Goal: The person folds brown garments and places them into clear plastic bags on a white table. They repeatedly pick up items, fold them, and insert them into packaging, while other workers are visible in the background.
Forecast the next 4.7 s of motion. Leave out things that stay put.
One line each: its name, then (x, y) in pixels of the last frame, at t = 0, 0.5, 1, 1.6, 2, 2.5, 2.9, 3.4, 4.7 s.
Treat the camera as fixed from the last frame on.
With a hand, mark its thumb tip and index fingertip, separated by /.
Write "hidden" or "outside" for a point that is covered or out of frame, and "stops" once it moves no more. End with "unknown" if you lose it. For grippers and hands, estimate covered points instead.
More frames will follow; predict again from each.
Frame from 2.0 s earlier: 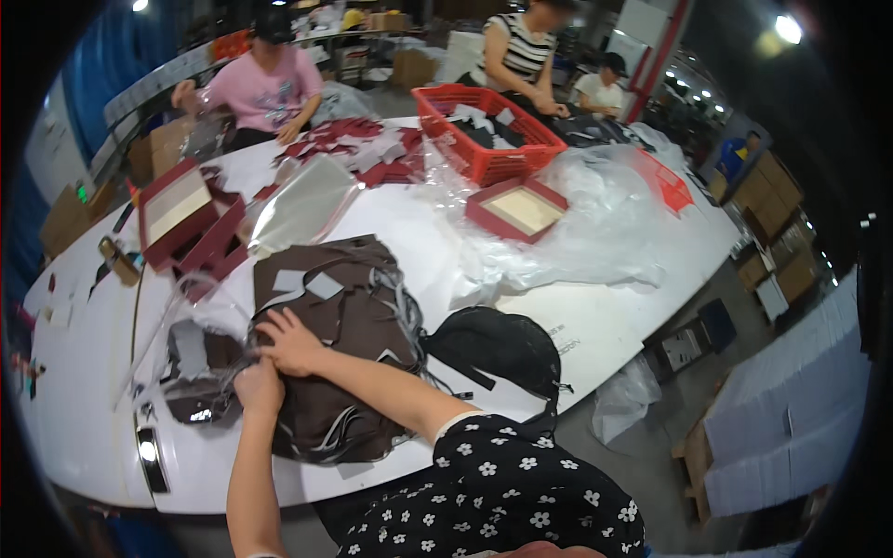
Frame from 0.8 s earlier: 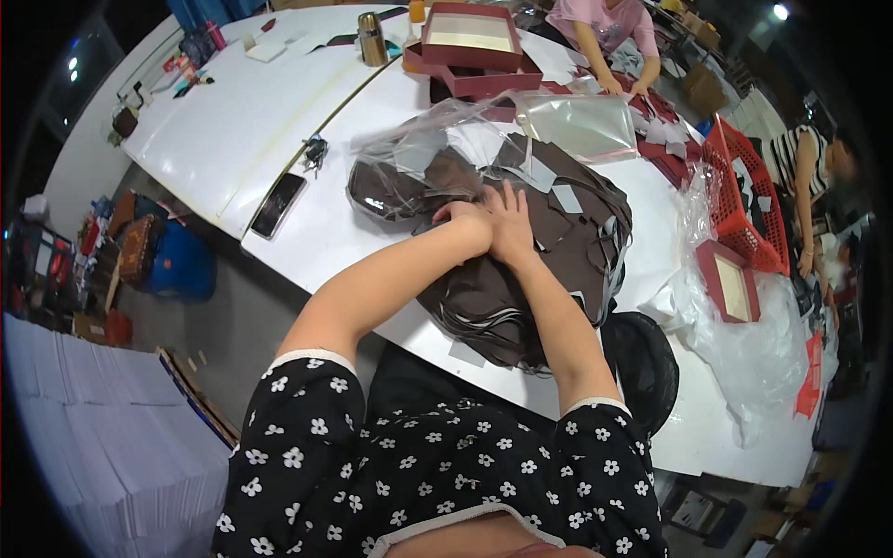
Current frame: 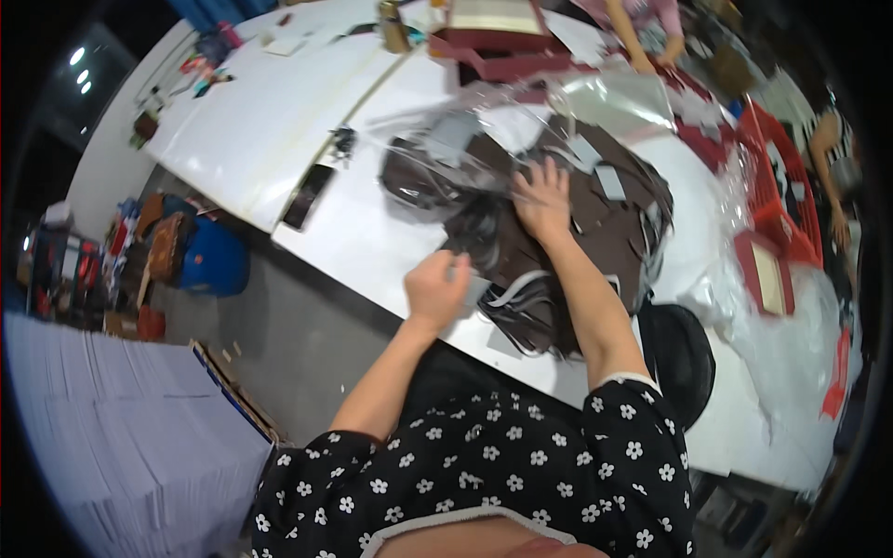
clear plastic bag of folded garments: (446, 158) (446, 158) (452, 145) (466, 145) stops
bundle of brown garments: (467, 251) (432, 241) (465, 157) hidden hidden hidden hidden hidden hidden
bundle of brown garments: hidden hidden (559, 211) (553, 205) (551, 193) (541, 200) (542, 208) (555, 204) (550, 211)
left hand: (459, 255)/(445, 267) (424, 253)/(424, 215) (480, 133)/(475, 119) (524, 234)/(540, 213) (518, 202)/(534, 178) (519, 215)/(537, 178) (522, 209)/(543, 177) (541, 206)/(546, 185) (519, 191)/(524, 185)
right hand: (516, 193)/(519, 176) (569, 193)/(559, 183) (550, 141)/(550, 148) (572, 219)/(563, 218) (566, 198)/(554, 205) (539, 186)/(539, 204) (556, 197)/(558, 210) (567, 192)/(563, 208) (575, 229)/(566, 228)

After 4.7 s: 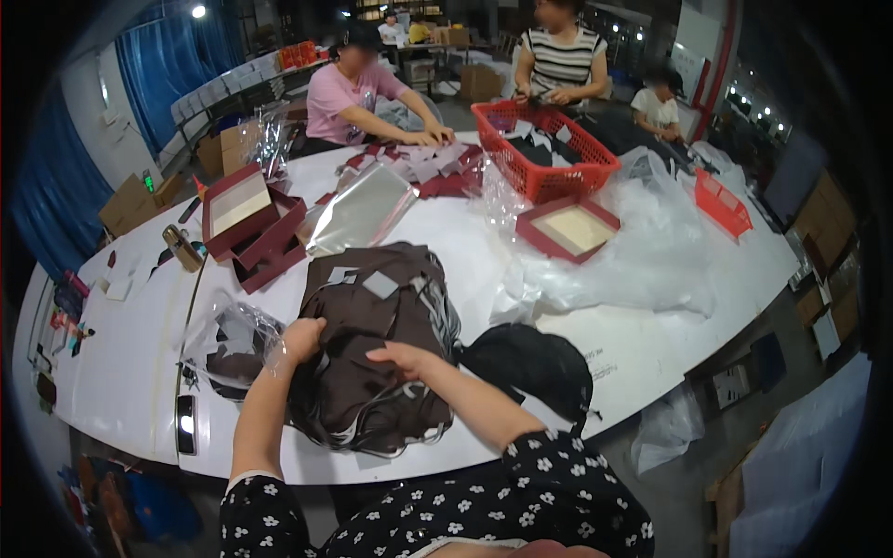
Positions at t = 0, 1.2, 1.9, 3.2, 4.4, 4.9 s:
bundle of brown garments: (346, 342) (343, 307) (344, 303) (251, 340) hidden hidden
left hand: (318, 342)/(319, 335) (350, 335)/(348, 330) (363, 408)/(356, 395) (221, 373)/(220, 383) (308, 486)/(295, 465) (323, 481)/(315, 461)
right hand: (364, 345)/(361, 347) (344, 310)/(355, 291) (348, 311)/(351, 293) (236, 313)/(238, 314) outside outside

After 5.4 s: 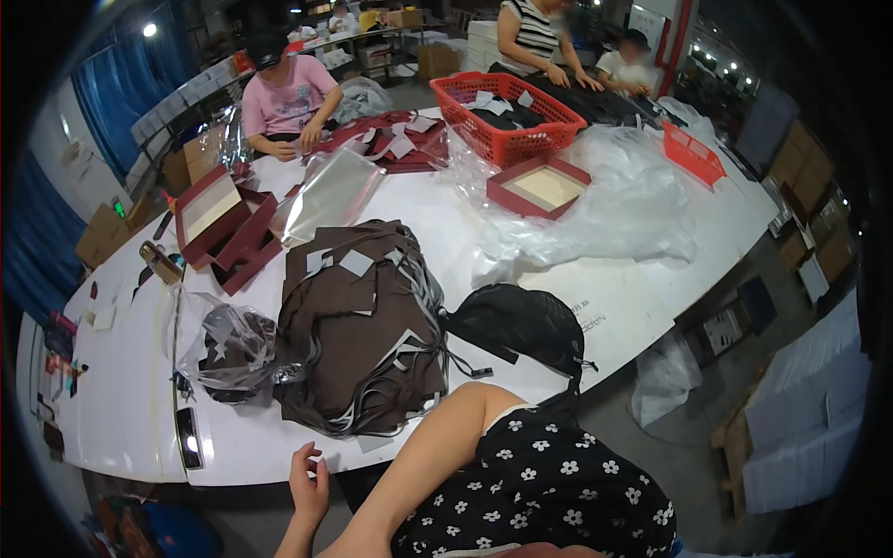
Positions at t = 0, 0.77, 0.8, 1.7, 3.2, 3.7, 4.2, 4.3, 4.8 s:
left hand: (323, 465)/(313, 446) (317, 457)/(314, 445) (317, 459)/(314, 446) (355, 448)/(357, 440) (351, 312)/(337, 278) (342, 311)/(339, 276) (339, 298)/(337, 276) stops
right hand: outside outside outside outside (353, 275)/(356, 280) (349, 282)/(357, 286) (350, 291)/(355, 283) (350, 292)/(355, 285) (349, 300)/(359, 290)

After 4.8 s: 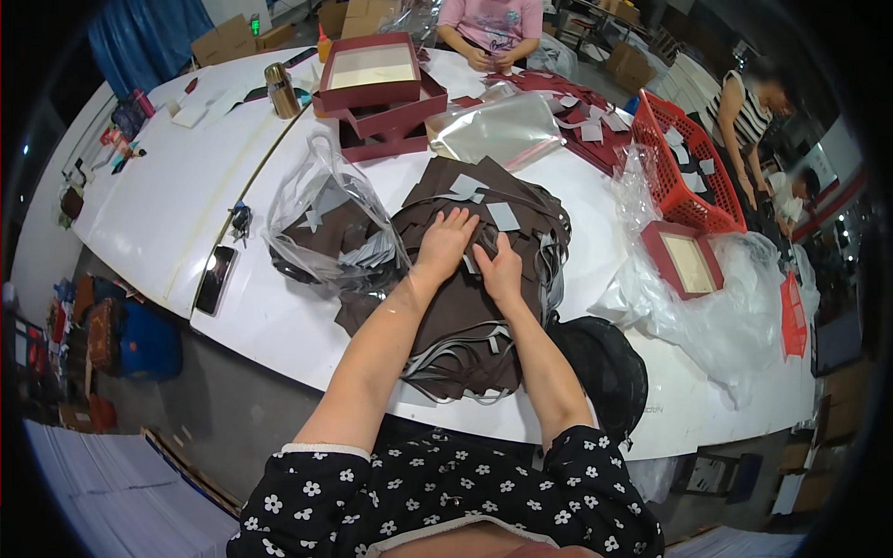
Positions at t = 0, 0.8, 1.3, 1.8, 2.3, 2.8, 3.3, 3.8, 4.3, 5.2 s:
clear plastic bag of folded garments: (332, 220) (332, 220) (332, 220) (332, 220) (332, 220) (332, 220) (332, 220) (342, 221) (353, 212) (344, 224)
bundle of brown garments: (481, 234) (493, 248) (520, 287) (484, 286) (506, 304) (503, 294) (425, 309) (382, 218) (358, 247) hidden
left hand: (459, 241)/(474, 214) (467, 242)/(478, 216) (460, 252)/(471, 216) (488, 294)/(473, 286) (443, 265)/(451, 274) (484, 279)/(505, 279) (459, 323)/(445, 280) (377, 243)/(388, 197) (364, 227)/(359, 221) (423, 242)/(425, 223)
right hand: (476, 247)/(490, 242) (484, 248)/(490, 242) (524, 287)/(523, 270) (487, 286)/(499, 281) (527, 272)/(508, 288) (521, 260)/(513, 262) (517, 263)/(485, 243) (413, 209)/(408, 183) (505, 213)/(495, 212) (470, 214)/(467, 218)

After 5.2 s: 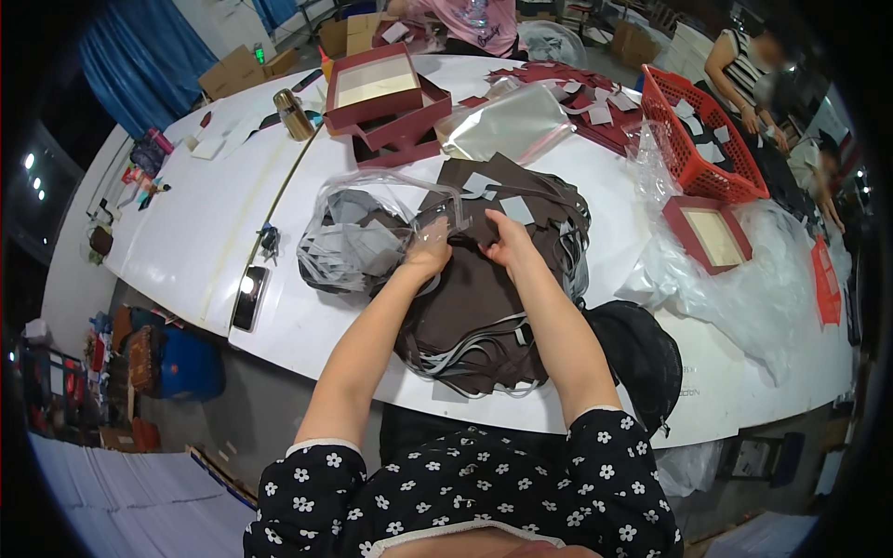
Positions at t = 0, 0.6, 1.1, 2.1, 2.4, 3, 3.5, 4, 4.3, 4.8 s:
bundle of brown garments: (474, 220) (461, 218) (462, 219) (473, 239) (480, 239) (481, 234) (513, 296) (498, 297) stops
left hand: (443, 243)/(443, 224) (438, 240)/(438, 210) (437, 239)/(450, 212) (448, 227)/(445, 224) (449, 240)/(448, 217) (452, 240)/(448, 231) (440, 234)/(435, 218) (477, 285)/(491, 299) (461, 271)/(478, 287) (491, 294)/(499, 291)
right hand: (485, 211)/(483, 215) (473, 215)/(479, 224) (470, 202)/(465, 207) (476, 233)/(476, 238) (477, 236)/(474, 241) (478, 232)/(481, 242) (521, 280)/(514, 298) (520, 287)/(506, 299) (506, 302)/(496, 307) (514, 292)/(516, 292)

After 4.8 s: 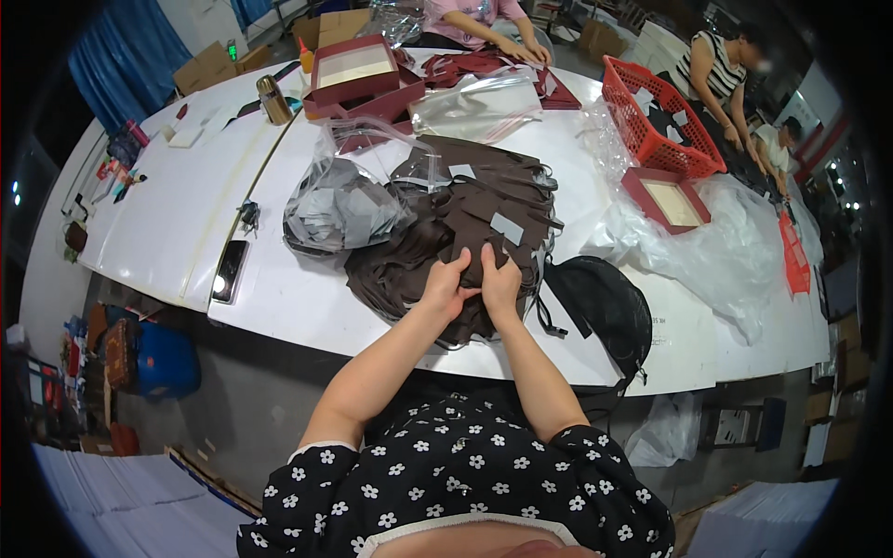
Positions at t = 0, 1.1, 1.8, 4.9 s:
bundle of brown garments: (474, 258) (454, 254) (440, 167) hidden
left hand: (466, 249)/(473, 248) (453, 253)/(462, 258) (450, 185)/(442, 149) (452, 287)/(447, 269)
right hand: (487, 246)/(489, 250) (484, 231)/(470, 219) (465, 240)/(453, 220) outside

